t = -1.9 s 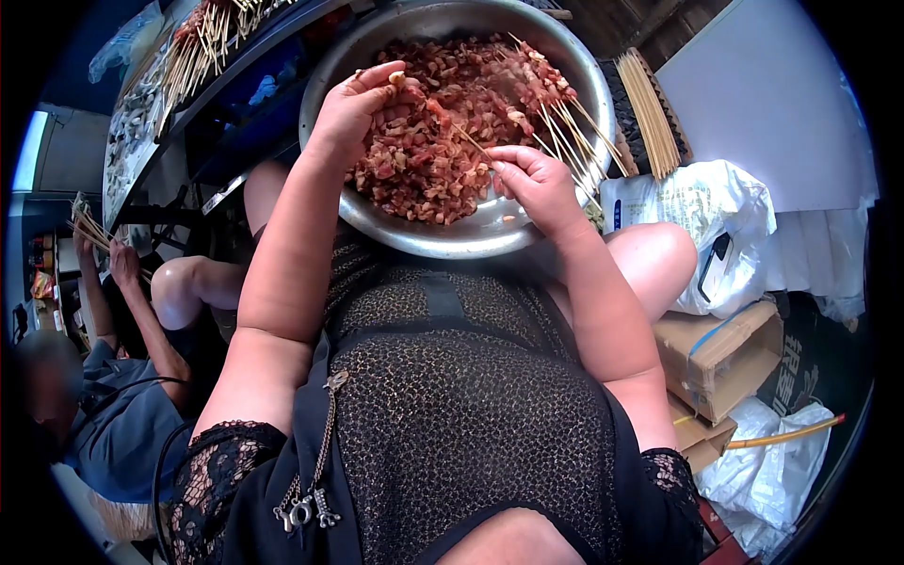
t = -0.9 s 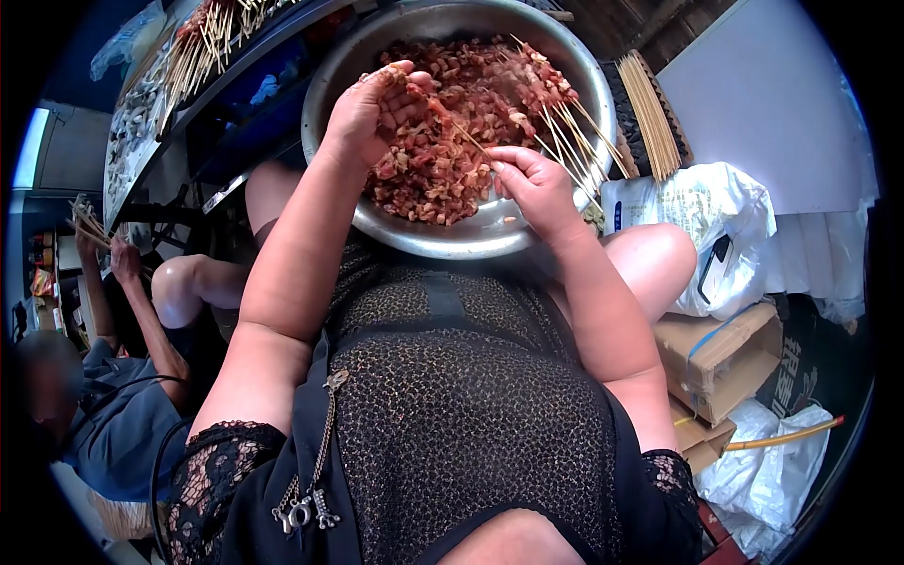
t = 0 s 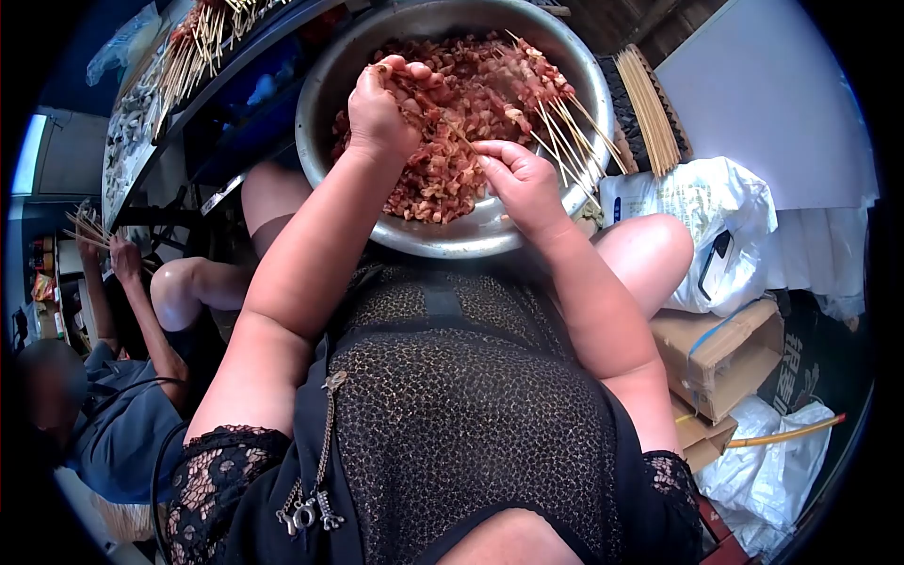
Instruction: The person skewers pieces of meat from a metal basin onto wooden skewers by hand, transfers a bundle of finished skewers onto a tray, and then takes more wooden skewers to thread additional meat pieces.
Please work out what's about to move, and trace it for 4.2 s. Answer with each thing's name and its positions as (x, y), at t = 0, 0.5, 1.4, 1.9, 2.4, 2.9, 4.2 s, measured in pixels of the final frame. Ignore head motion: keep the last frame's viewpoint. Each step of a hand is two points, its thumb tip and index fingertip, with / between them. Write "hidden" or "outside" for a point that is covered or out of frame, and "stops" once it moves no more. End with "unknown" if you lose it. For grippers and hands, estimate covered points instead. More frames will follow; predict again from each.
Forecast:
wooden skewer with meat: (435, 107) (428, 108) (446, 79) (462, 76) (441, 97) (425, 103) (465, 56)
left hand: (378, 67)/(406, 60) (378, 60)/(397, 62) (432, 51)/(449, 57) (408, 165)/(405, 154) (379, 61)/(402, 66) (352, 43)/(373, 44) (399, 101)/(402, 95)
right hand: (483, 161)/(475, 150) (468, 163)/(459, 154) (483, 132)/(477, 122) (499, 134)/(491, 126) (495, 150)/(485, 142) (484, 158)/(477, 149) (507, 127)/(499, 118)

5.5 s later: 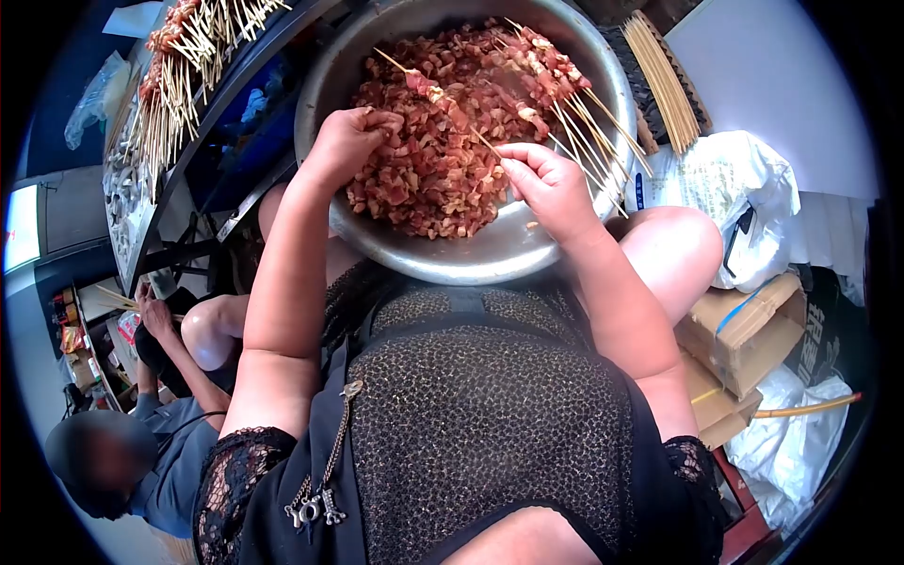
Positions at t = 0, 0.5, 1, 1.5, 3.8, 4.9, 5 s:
wooden skewer with meat: (444, 103) (428, 120) (425, 119) (427, 117) hidden (424, 129) (432, 124)
left hand: (390, 131)/(400, 128) (333, 77)/(366, 63) (335, 77)/(364, 65) (350, 72)/(379, 60) (366, 104)/(386, 86) (334, 111)/(351, 117) (358, 139)/(362, 140)

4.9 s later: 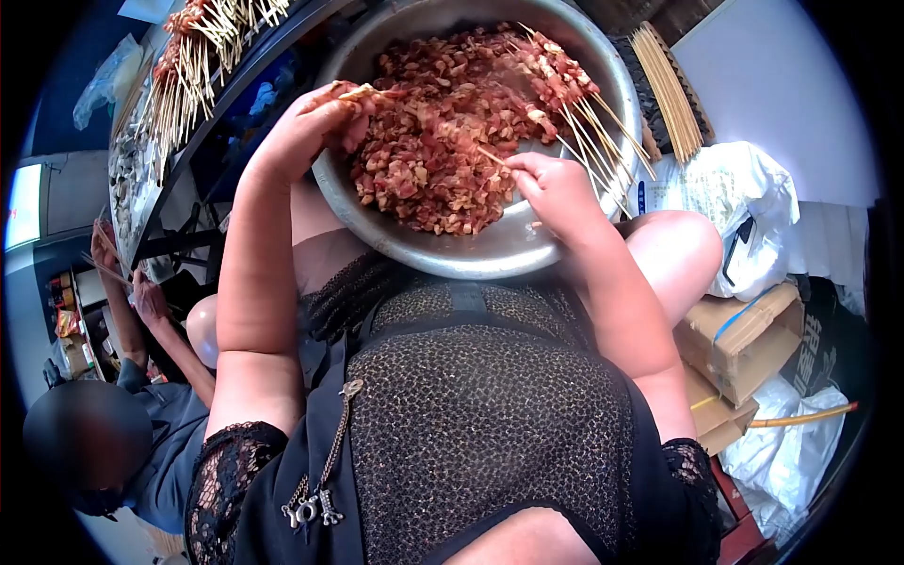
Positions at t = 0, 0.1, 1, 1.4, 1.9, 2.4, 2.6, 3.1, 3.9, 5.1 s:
wooden skewer with meat: (436, 124) (445, 119) (464, 103) (459, 100) (461, 96) (478, 100) (476, 99) (472, 100) (474, 107) (494, 92)
left hand: (351, 99)/(367, 107) (371, 130)/(374, 132) (379, 141)/(375, 130) (406, 116)/(403, 101) (384, 83)/(396, 73) (411, 102)/(417, 95) (400, 101)/(403, 88) (355, 85)/(382, 79) (380, 127)/(387, 98) (518, 176)/(514, 175)
right hand: (518, 176)/(510, 171) (525, 172)/(516, 165) (529, 158)/(523, 147) (526, 157)/(520, 149) (530, 154)/(521, 145) (543, 158)/(535, 147) (542, 158)/(534, 147) (539, 161)/(531, 149) (542, 166)/(533, 154) (548, 154)/(540, 140)

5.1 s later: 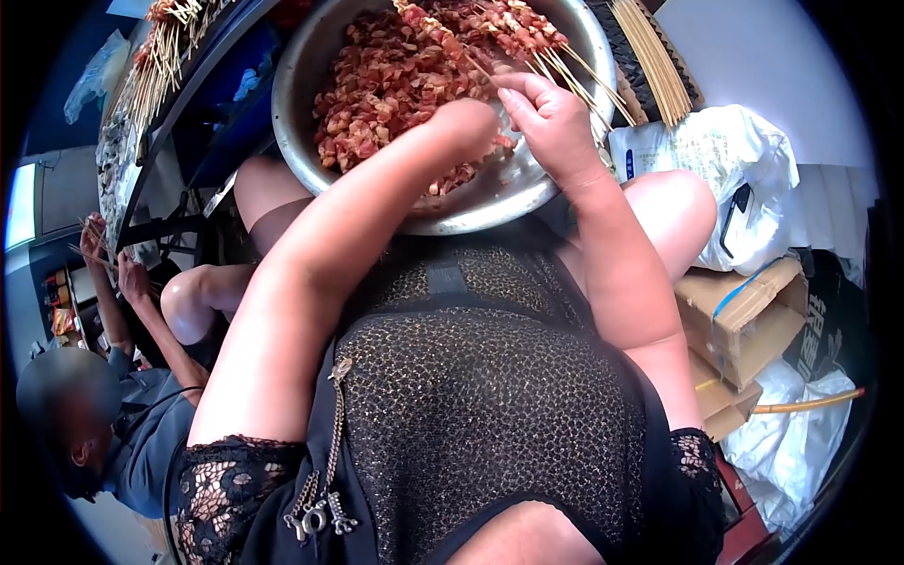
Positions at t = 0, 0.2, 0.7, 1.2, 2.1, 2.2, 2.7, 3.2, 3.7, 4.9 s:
wooden skewer with meat: (444, 37) (442, 31) (423, 46) (437, 39) (431, 33) (429, 34) (434, 38) (430, 41) (401, 89) (404, 79)
left hand: (489, 137)/(486, 137) (457, 110)/(466, 113) (379, 89)/(403, 93) (383, 124)/(390, 121) (456, 145)/(453, 144) (449, 136)/(454, 130) (378, 96)/(400, 82) (375, 91)/(375, 88) (312, 70)/(324, 55) (313, 44)/(338, 31)
right hand: (505, 95)/(497, 83) (508, 93)/(501, 81) (495, 108)/(489, 99) (504, 102)/(494, 93) (500, 97)/(493, 85) (500, 98)/(492, 88) (505, 101)/(496, 92) (502, 105)/(493, 96) (486, 131)/(473, 121) (483, 129)/(471, 118)

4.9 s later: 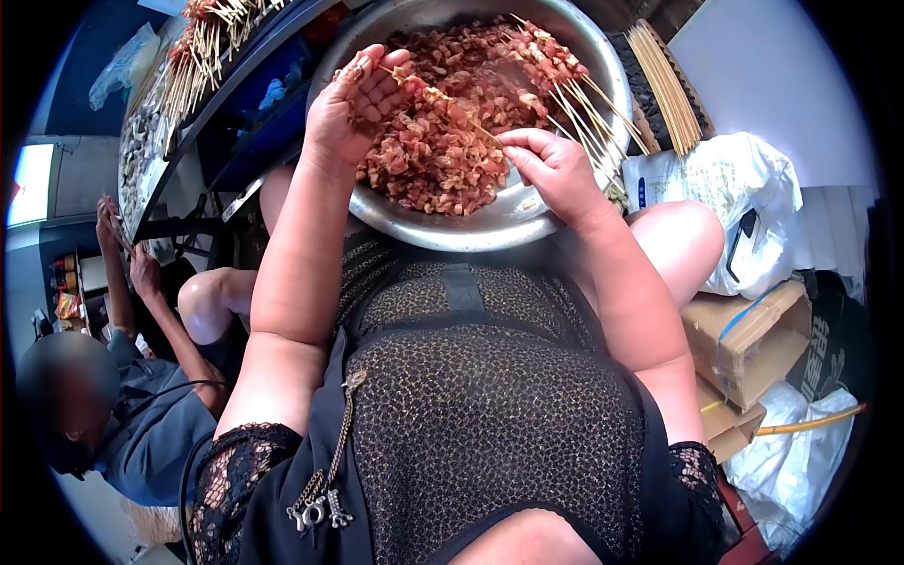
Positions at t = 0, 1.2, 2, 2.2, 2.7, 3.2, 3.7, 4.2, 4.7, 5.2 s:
wooden skewer with meat: (441, 102) (443, 83) hidden hidden hidden hidden hidden hidden hidden hidden
bundle of meat skewers: (566, 81) (566, 81) (550, 66) (566, 61) (571, 42) (557, 96) (598, 63) outside (172, 51) hidden
left hand: (357, 60)/(381, 51) (403, 36)/(453, 40) (391, 30)/(413, 30) (384, 18)/(406, 16) (386, 20)/(408, 17) (385, 18)/(407, 14) (382, 32)/(400, 28) (400, 29)/(414, 22) (357, 14)/(385, 12) (386, 22)/(404, 16)
right hand: (511, 154)/(500, 142) (493, 161)/(486, 145) (592, 109)/(586, 69) (615, 86)/(617, 78) (649, 79)/(649, 72) (610, 67)/(616, 69) (689, 58)/(698, 68) outside (176, 75)/(193, 58) outside

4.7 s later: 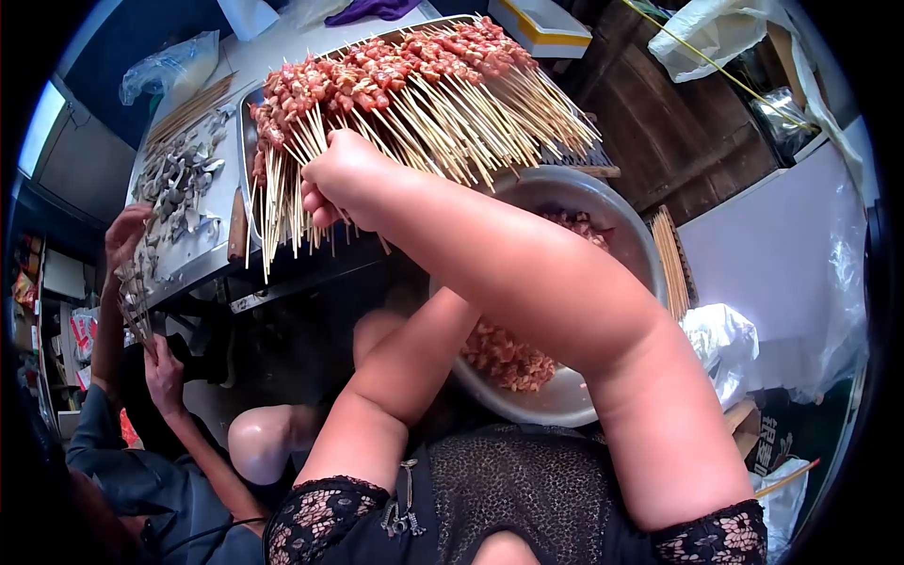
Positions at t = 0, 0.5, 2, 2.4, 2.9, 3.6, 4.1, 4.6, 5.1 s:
bunch of bare wooden skewers: hidden hidden (665, 263) (692, 260) (659, 287) (613, 261) stops
single wooden skewer: hidden hidden hidden hidden (628, 257) (579, 272) stops
piece of raw meat: hidden hidden hidden hidden hidden (533, 220) (542, 219) (539, 222) (553, 231)
left hand: (550, 235)/(562, 235) (552, 239)/(555, 229) (563, 242)/(561, 233) (551, 251)/(552, 243) (547, 286)/(541, 277) (536, 218)/(542, 213) (543, 215)/(548, 208) (542, 220)/(551, 218) (549, 218)/(554, 215)
right hand: (313, 179)/(324, 156) (641, 285)/(646, 248) (667, 291)/(666, 291) (693, 281)/(694, 278) (644, 310)/(644, 307) (615, 319)/(606, 309) stops

